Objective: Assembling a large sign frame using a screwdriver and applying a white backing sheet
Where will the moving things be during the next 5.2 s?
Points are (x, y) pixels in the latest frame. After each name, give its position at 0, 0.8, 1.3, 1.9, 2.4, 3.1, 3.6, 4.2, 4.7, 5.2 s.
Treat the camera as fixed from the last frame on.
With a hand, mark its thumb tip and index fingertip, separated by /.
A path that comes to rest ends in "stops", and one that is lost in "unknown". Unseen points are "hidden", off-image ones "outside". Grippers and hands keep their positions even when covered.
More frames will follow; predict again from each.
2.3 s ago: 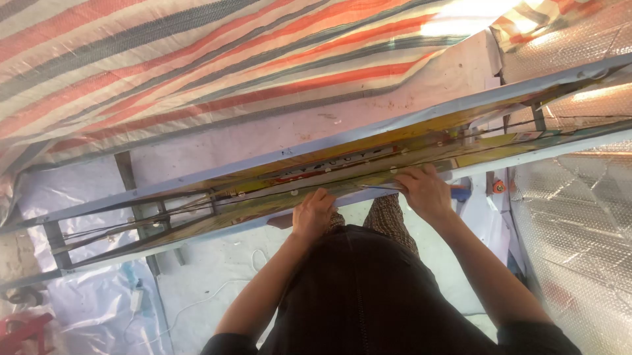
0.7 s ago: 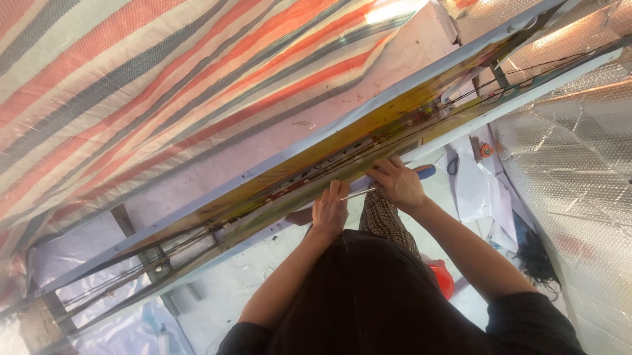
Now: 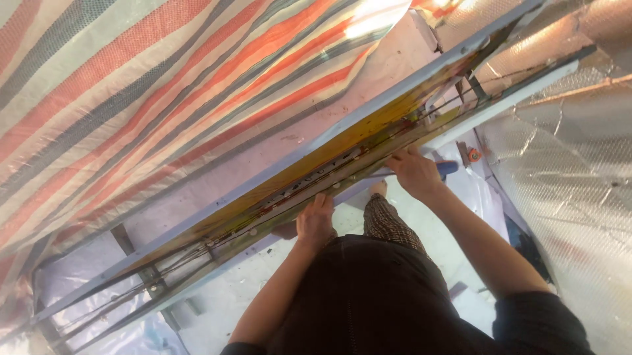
blue-handled screwdriver: (410, 174) (399, 153) (422, 141) (432, 140) (429, 138) (474, 134) (469, 130) (556, 82) (549, 69) (559, 60)
flat brown scraper blade: (287, 230) (319, 225) (337, 207) (338, 206) (366, 181) (366, 182) (380, 166) (389, 163) (420, 167) (447, 131)
left hand: (331, 212)/(328, 202) (360, 198)/(361, 191) (378, 178)/(375, 172) (380, 177)/(375, 173) (416, 160)/(412, 149) (405, 159)/(406, 153) (427, 151)/(428, 141) (433, 145)/(435, 133) (450, 138)/(450, 125) (498, 101)/(491, 102)
right hand: (390, 169)/(386, 165) (387, 157)/(382, 156) (415, 137)/(406, 137) (419, 142)/(427, 140) (415, 140)/(426, 142) (452, 133)/(450, 125) (450, 134)/(448, 126) (520, 96)/(518, 84) (523, 81)/(517, 79) (537, 61)/(523, 61)

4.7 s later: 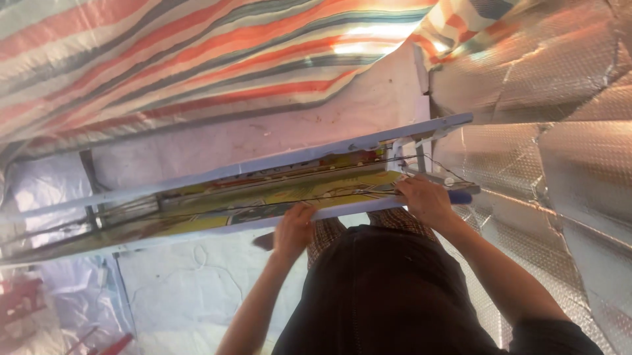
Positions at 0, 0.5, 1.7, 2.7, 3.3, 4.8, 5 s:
blue-handled screwdriver: (425, 195) (433, 192) (450, 196) (447, 219) (436, 213) (467, 191) (467, 191)
flat brown scraper blade: (267, 241) (317, 213) (319, 208) hidden hidden (303, 224) (303, 224)
left hand: (312, 222)/(316, 210) (371, 205)/(368, 202) (380, 202)/(369, 202) (377, 202)/(369, 203) (380, 207)/(373, 207) (356, 213)/(353, 212) (357, 214)/(353, 212)
right hand: (399, 196)/(399, 190) (415, 184)/(407, 178) (431, 202)/(442, 195) (428, 208)/(429, 205) (401, 208)/(397, 200) (446, 195)/(448, 190) (443, 192)/(447, 190)

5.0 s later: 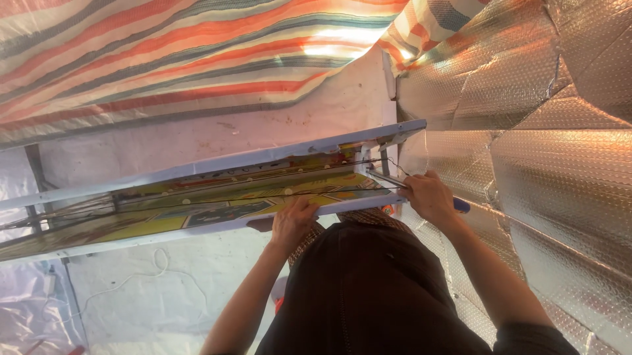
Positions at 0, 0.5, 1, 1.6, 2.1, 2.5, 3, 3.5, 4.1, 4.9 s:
blue-handled screwdriver: (423, 191) (391, 218) (379, 206) (419, 215) (416, 194) (421, 181) (386, 210) (378, 204) (375, 206) (353, 212)
flat brown scraper blade: (262, 224) (262, 223) (269, 228) (277, 227) (278, 228) (278, 228) (277, 227) (275, 235) (265, 240) (233, 254)
left hand: (317, 214)/(313, 211) (320, 212)/(311, 213) (322, 213)/(323, 207) (328, 211)/(326, 208) (328, 212)/(328, 207) (328, 212)/(329, 207) (325, 211)/(328, 207) (325, 213)/(326, 204) (307, 217)/(308, 210) (277, 223)/(275, 215)
right hand: (400, 192)/(405, 190) (367, 209)/(370, 202) (367, 203)/(361, 196) (399, 204)/(399, 196) (391, 204)/(391, 192) (396, 199)/(397, 188) (362, 210)/(362, 200) (367, 210)/(359, 200) (363, 212)/(358, 201) (331, 217)/(334, 206)

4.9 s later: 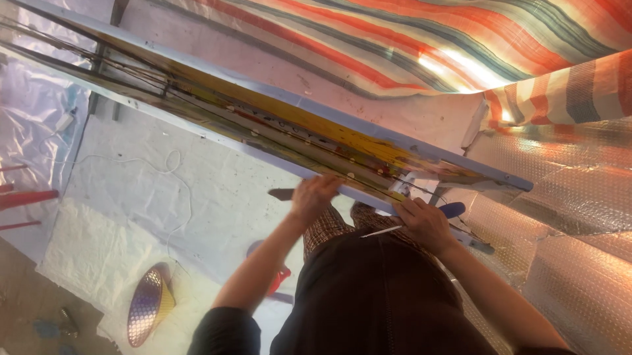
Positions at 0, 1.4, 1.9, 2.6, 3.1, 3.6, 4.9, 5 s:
blue-handled screwdriver: (415, 223) (391, 207) (393, 207) (349, 186) (342, 172) (346, 165) (351, 179) (351, 181)
flat brown scraper blade: (283, 194) (298, 190) (242, 181) (245, 150) (248, 152) (255, 162) (258, 153) (257, 152)
left hand: (337, 191)/(341, 183) (352, 194)/(354, 187) (296, 178)/(298, 171) (297, 167)/(294, 165) (297, 167)/(298, 165) (307, 170)/(305, 167) stops
right hand: (391, 215)/(399, 207) (371, 207)/(375, 195) (373, 205)/(372, 195) (333, 179)/(334, 177) (323, 166)/(331, 173) (327, 161)/(336, 162) (327, 180)/(338, 176) (331, 180)/(337, 178)

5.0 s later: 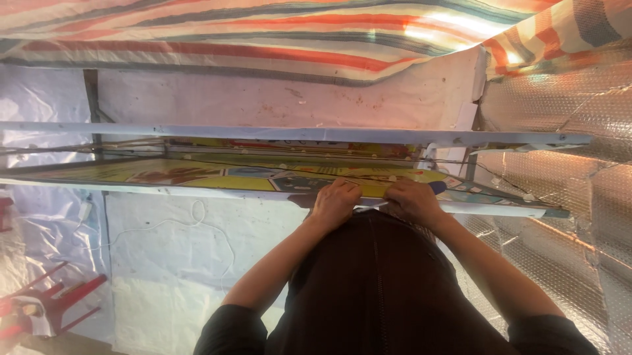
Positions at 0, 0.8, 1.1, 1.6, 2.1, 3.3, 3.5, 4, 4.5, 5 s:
blue-handled screwdriver: (403, 196) (401, 194) (402, 214) (392, 210) (399, 207) (367, 187) (367, 187) (367, 187) (378, 184) (365, 191)
flat brown scraper blade: (303, 200) (300, 203) (293, 200) (281, 195) (295, 203) (297, 191) (296, 191) (296, 195) (293, 205) (294, 206)
left hand: (355, 197)/(356, 196) (363, 202)/(358, 195) (360, 204)/(358, 197) (334, 191)/(335, 188) (348, 206)/(348, 203) (345, 209)/(345, 201) (346, 210)/(345, 200) (347, 209)/(347, 201) (345, 204)/(346, 203) (345, 201)/(344, 204)
right hand: (383, 203)/(389, 199) (381, 200)/(392, 196) (376, 212)/(382, 206) (372, 210)/(376, 202) (378, 205)/(376, 197) (387, 204)/(385, 191) (379, 215)/(387, 203) (385, 208)/(388, 192) (371, 194)/(382, 169) (357, 196)/(368, 173)

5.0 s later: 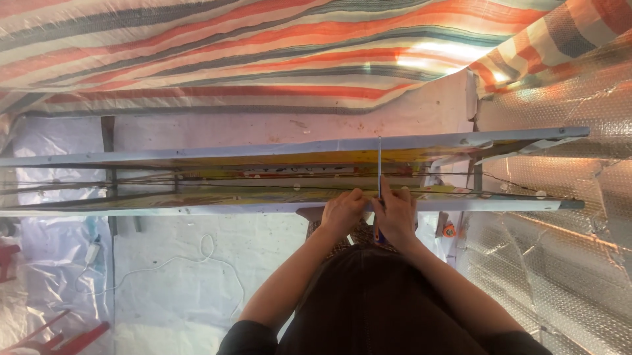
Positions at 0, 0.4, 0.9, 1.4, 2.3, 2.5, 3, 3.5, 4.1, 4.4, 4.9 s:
flat brown scraper blade: (311, 213) (311, 212) (311, 213) (289, 214) (253, 213) (235, 227) (182, 225) (138, 221) (177, 212) (172, 209) hidden
left hand: (361, 205)/(360, 208) (364, 208)/(362, 208) (365, 212)/(363, 205) (341, 217)/(343, 201) (233, 206)/(243, 188) (233, 223)/(244, 210) (185, 209)/(176, 214) (192, 213)/(193, 203) (220, 211)/(222, 206) (217, 207)/(217, 204) (231, 211)/(231, 209)
right hand: (372, 198)/(381, 175) (381, 199)/(383, 183) (382, 218)/(386, 199) (393, 219)/(397, 193) (261, 221)/(262, 215) (237, 229)/(239, 224) (236, 236)/(245, 220) (242, 213)/(248, 205) (238, 210)/(243, 209) (239, 208)/(246, 209) (238, 209)/(245, 202)

